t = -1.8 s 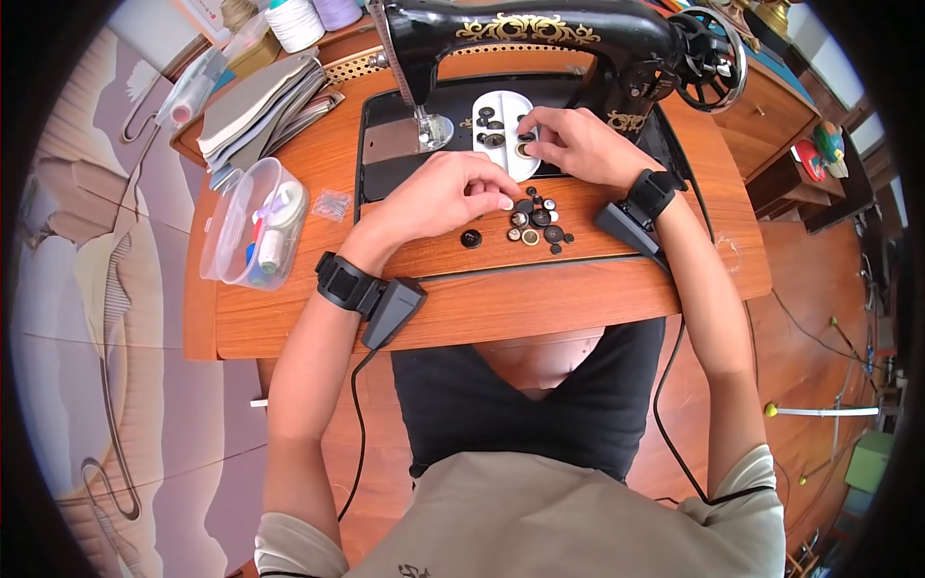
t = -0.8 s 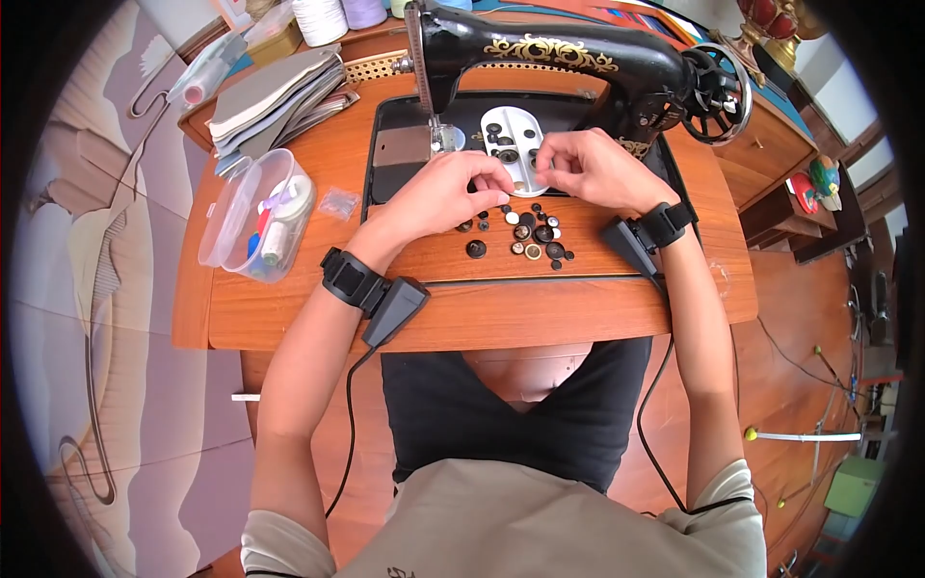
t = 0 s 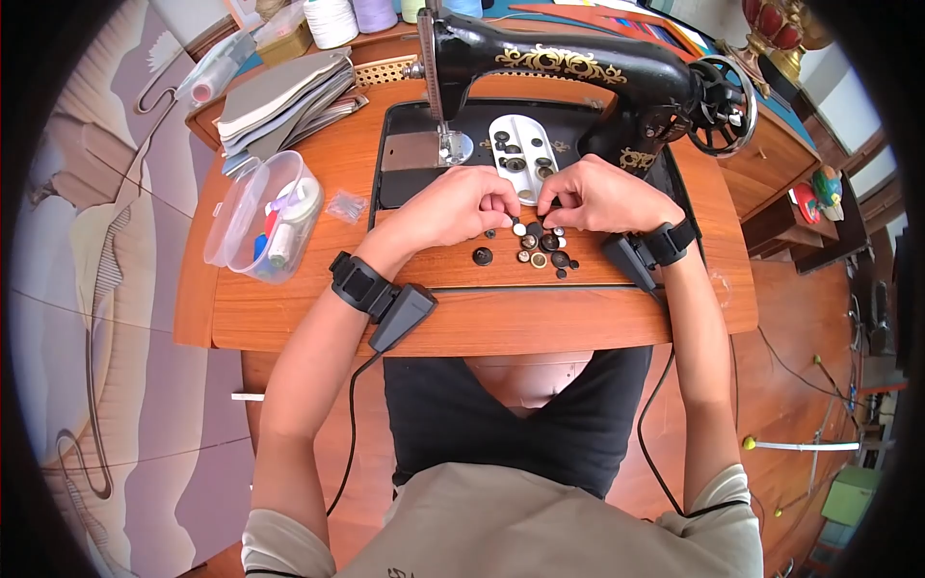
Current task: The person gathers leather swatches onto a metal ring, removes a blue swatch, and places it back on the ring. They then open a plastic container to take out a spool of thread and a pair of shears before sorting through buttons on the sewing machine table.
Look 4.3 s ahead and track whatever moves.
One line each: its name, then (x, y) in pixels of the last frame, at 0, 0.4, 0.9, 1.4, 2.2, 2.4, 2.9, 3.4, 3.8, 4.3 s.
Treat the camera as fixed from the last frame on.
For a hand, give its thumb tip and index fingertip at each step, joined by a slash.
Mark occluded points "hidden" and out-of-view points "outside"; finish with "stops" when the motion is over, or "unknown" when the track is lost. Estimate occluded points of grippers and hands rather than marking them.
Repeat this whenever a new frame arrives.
small black button: (542, 217) (541, 217) (544, 219) (573, 217) (551, 214) (551, 215) (550, 168) (534, 196) (532, 195) (547, 145)
small dark button: (515, 220) (516, 225) (515, 225) (514, 225) (516, 226) (515, 226) (520, 201) (525, 192) stops
left hand: (504, 224)/(512, 213) (504, 228)/(509, 218) (506, 222)/(508, 216) (506, 214)/(511, 209) (507, 231)/(509, 220) (506, 231)/(505, 221) (516, 207)/(507, 201) (522, 195)/(514, 191) stops
right hand: (554, 222)/(552, 214) (553, 222)/(551, 215) (552, 218)/(555, 213) (581, 207)/(580, 201) (562, 215)/(564, 209) (561, 216)/(561, 210) (559, 172)/(563, 171) (542, 195)/(545, 187) (536, 200)/(538, 190) (555, 150)/(553, 147)

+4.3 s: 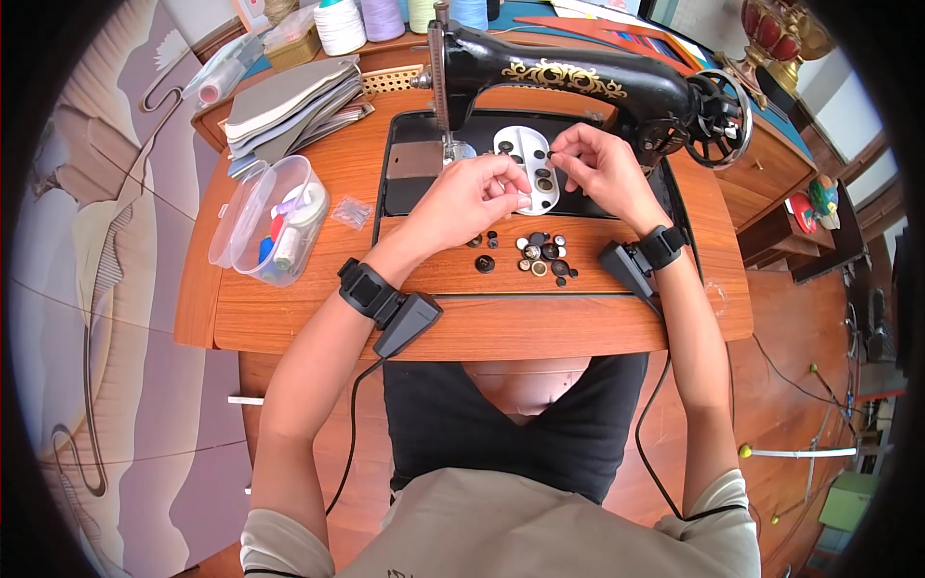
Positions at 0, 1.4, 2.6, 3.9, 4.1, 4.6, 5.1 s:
left hand: (522, 203)/(521, 196) (517, 192)/(523, 185) (523, 187)/(524, 184) (521, 254)/(540, 240) (520, 254)/(538, 239) (518, 248)/(535, 238) (524, 244)/(536, 234)
right hand: (557, 162)/(555, 158) (529, 205)/(532, 190) (543, 174)/(550, 176) (551, 162)/(550, 164) (550, 165)/(550, 166) (545, 171)/(548, 173) (544, 178)/(546, 179)

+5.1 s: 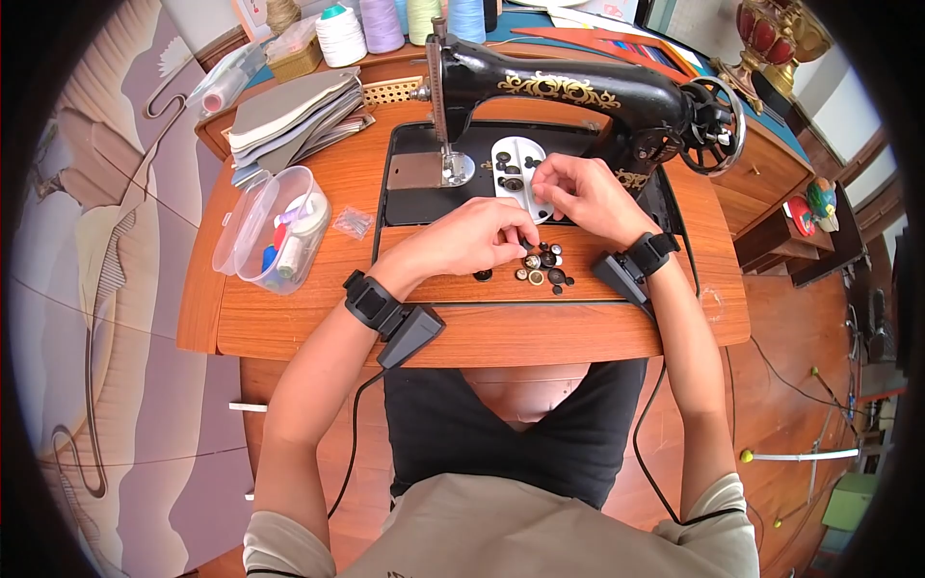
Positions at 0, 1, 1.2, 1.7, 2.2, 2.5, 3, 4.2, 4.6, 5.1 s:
round black button: (532, 247) (527, 245) (526, 241) (523, 193) (522, 198) (523, 194) (523, 194) (529, 201) hidden hidden
left hand: (521, 254)/(532, 243) (517, 250)/(523, 242) (518, 243)/(522, 238) (518, 202)/(522, 197) (514, 192)/(518, 179) (517, 194)/(519, 179) (515, 194)/(518, 180) (520, 226)/(523, 217) (530, 266)/(545, 232) (532, 278)/(545, 251)

